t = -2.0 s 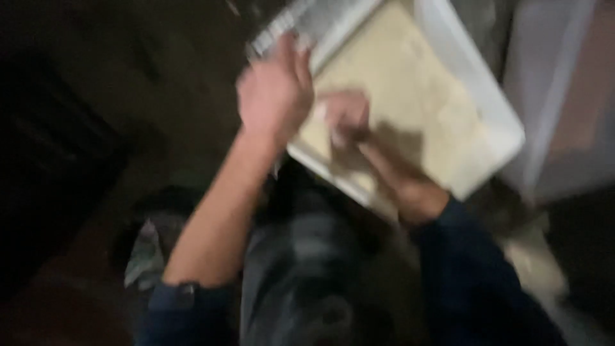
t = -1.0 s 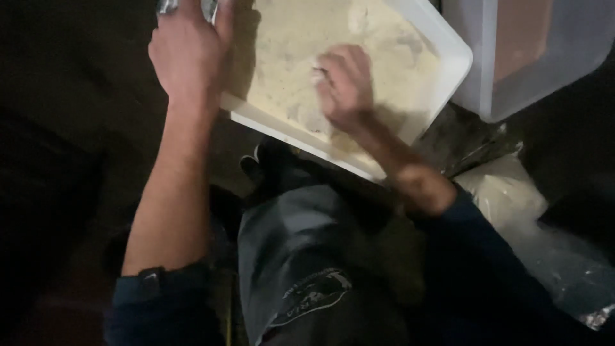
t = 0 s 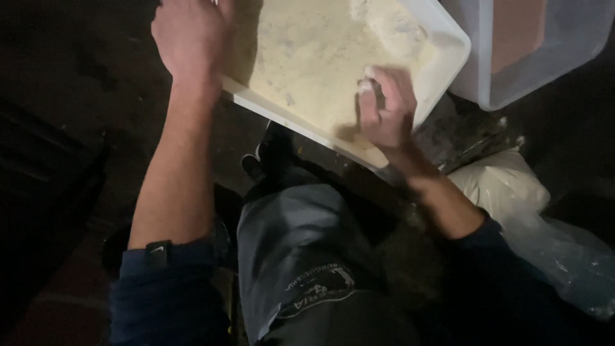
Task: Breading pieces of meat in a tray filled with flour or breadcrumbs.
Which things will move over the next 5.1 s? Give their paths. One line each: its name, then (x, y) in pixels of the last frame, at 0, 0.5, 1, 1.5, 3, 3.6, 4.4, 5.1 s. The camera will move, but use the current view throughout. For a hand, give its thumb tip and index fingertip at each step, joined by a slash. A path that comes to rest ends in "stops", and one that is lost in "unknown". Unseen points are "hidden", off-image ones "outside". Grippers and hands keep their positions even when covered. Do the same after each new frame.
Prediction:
breaded meat cutlet: (327, 58) (338, 60) (337, 47) (332, 61) (331, 30) (309, 58) (333, 65) (349, 56)
left hand: outside/(208, 9) outside/(213, 15) outside/(204, 3) outside/(203, 6) outside (213, 1)/outside outside outside
right hand: (364, 85)/(361, 79) (290, 79)/(302, 48) (265, 64)/(279, 40) (317, 97)/(329, 74) (273, 34)/(288, 17) (332, 47)/(345, 33) (404, 81)/(420, 68) (384, 84)/(392, 85)

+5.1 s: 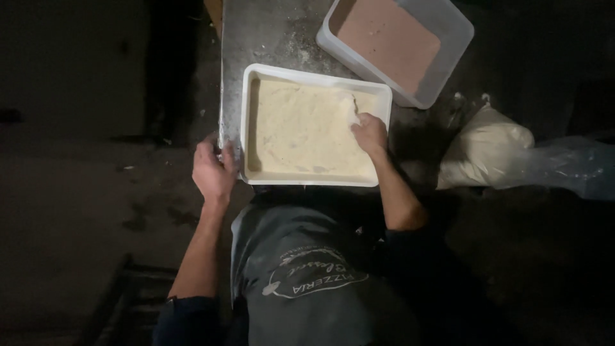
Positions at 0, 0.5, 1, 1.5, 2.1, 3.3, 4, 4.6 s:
left hand: (229, 143)/(218, 137) (327, 161)/(303, 133) (325, 159)/(311, 143) (322, 152)/(311, 135) (356, 128)/(346, 121) (291, 154)/(288, 151) (284, 141)/(280, 134) (283, 145)/(280, 143)
right hand: (352, 127)/(358, 123) (318, 129)/(318, 124) (327, 128)/(324, 124) (325, 127)/(324, 119) (337, 141)/(335, 128) (351, 133)/(353, 128) (342, 126)/(347, 120) (337, 132)/(341, 122)

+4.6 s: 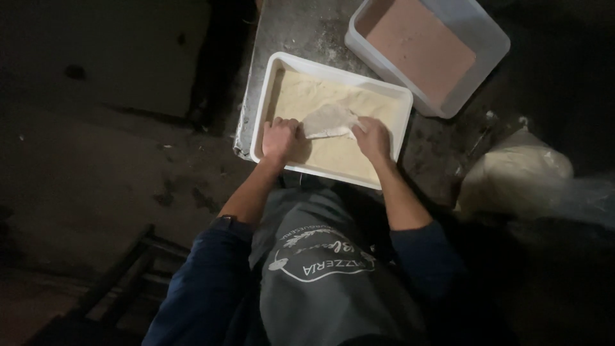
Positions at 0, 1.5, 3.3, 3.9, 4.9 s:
breaded meat cutlet: (329, 122) (366, 117) outside outside outside
left hand: (299, 132)/(296, 131) (311, 116)/(310, 110) unknown
right hand: (353, 128)/(360, 119) (417, 123)/(420, 115) outside outside outside

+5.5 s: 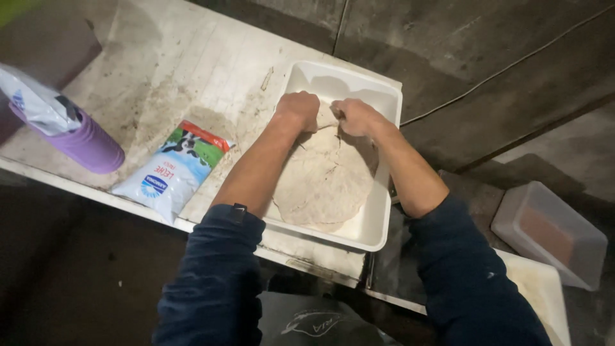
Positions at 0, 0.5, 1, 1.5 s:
left hand: (309, 127)/(306, 120) (317, 124)/(313, 117) (318, 98)/(321, 95) (308, 116)/(307, 118)
right hand: (344, 123)/(335, 113) (337, 120)/(341, 110) (361, 112)/(364, 105) (356, 130)/(362, 131)

